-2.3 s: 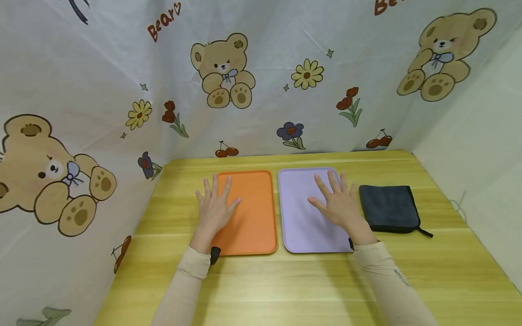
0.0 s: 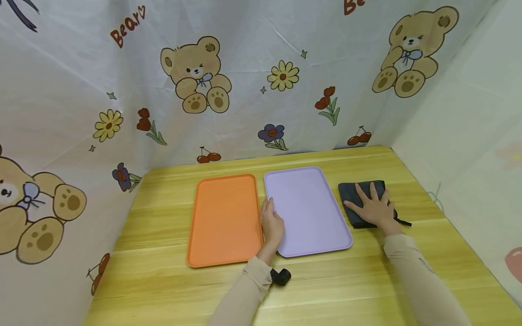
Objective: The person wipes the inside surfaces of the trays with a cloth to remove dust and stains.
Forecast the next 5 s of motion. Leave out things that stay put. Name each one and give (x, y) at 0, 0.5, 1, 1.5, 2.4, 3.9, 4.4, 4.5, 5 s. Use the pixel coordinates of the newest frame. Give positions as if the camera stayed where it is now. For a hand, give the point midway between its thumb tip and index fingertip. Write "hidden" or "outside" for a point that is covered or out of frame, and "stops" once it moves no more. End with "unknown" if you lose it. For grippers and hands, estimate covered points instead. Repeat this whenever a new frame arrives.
dark gray cloth: (366, 204) (360, 204) (360, 202) (359, 198) (347, 185) (321, 180) (303, 183) stops
right hand: (356, 193) (353, 194) (360, 192) (361, 186) (351, 173) (318, 169) (299, 174) (296, 176) (294, 177)

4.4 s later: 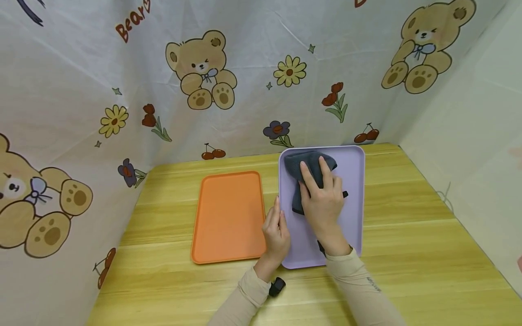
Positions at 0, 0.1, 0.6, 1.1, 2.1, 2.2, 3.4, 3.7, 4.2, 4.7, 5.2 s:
dark gray cloth: (309, 181) (306, 183) (306, 183) (312, 183) (339, 184) (339, 184) (321, 189) (313, 191) (305, 193) (309, 193) (319, 193)
right hand: (305, 172) (302, 174) (300, 175) (308, 175) (338, 172) (339, 172) (318, 179) (308, 182) (299, 186) (303, 185) (314, 183)

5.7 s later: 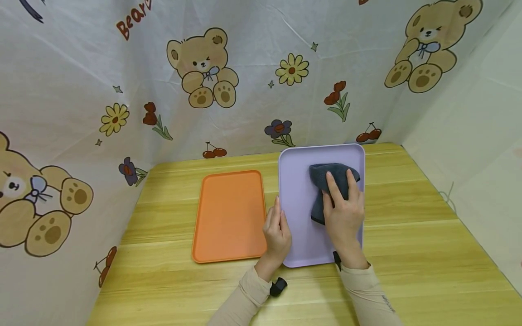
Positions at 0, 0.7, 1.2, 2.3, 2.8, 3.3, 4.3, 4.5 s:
dark gray cloth: (333, 193) (338, 194) (328, 196) (307, 201) (313, 201) (324, 201) (336, 201) (334, 202)
right hand: (331, 182) (336, 182) (326, 185) (301, 194) (308, 192) (320, 191) (334, 189) (332, 191)

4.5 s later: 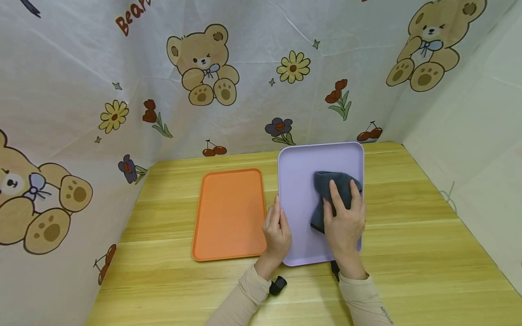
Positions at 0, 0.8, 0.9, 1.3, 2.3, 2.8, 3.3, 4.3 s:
dark gray cloth: (335, 201) (318, 207) (315, 208) (307, 211) (310, 210) (319, 208) (336, 207) (323, 211)
right hand: (333, 190) (313, 197) (310, 198) (302, 202) (305, 201) (315, 199) (334, 195) (319, 200)

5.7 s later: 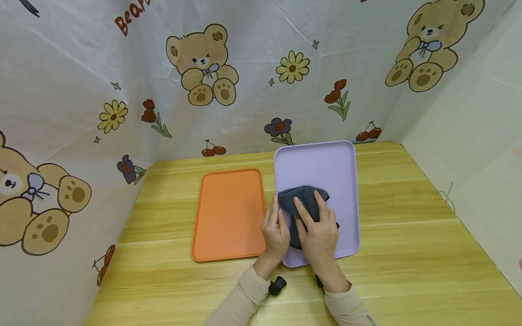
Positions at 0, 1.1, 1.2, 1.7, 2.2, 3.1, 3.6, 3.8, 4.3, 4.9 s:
dark gray cloth: (306, 216) (328, 214) (331, 214) (332, 215) (325, 217) (306, 221) (306, 222) (308, 221) (319, 221) (333, 219)
right hand: (299, 208) (324, 203) (327, 203) (329, 203) (321, 206) (299, 213) (299, 215) (302, 215) (313, 211) (329, 207)

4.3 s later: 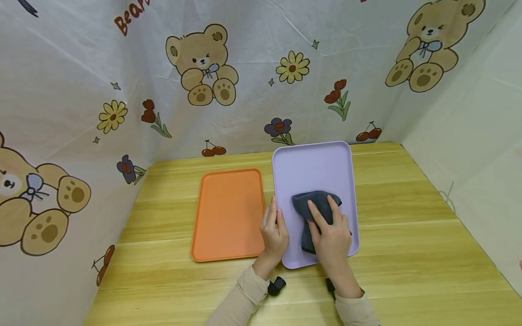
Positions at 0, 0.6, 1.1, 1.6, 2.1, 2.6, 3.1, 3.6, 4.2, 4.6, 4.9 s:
dark gray cloth: (319, 221) (333, 219) (332, 220) (326, 223) (316, 226) (305, 229) (309, 229) (317, 228) (330, 226) stops
right hand: (313, 211) (328, 207) (329, 209) (322, 212) (311, 216) (299, 221) (302, 221) (310, 218) (325, 215) stops

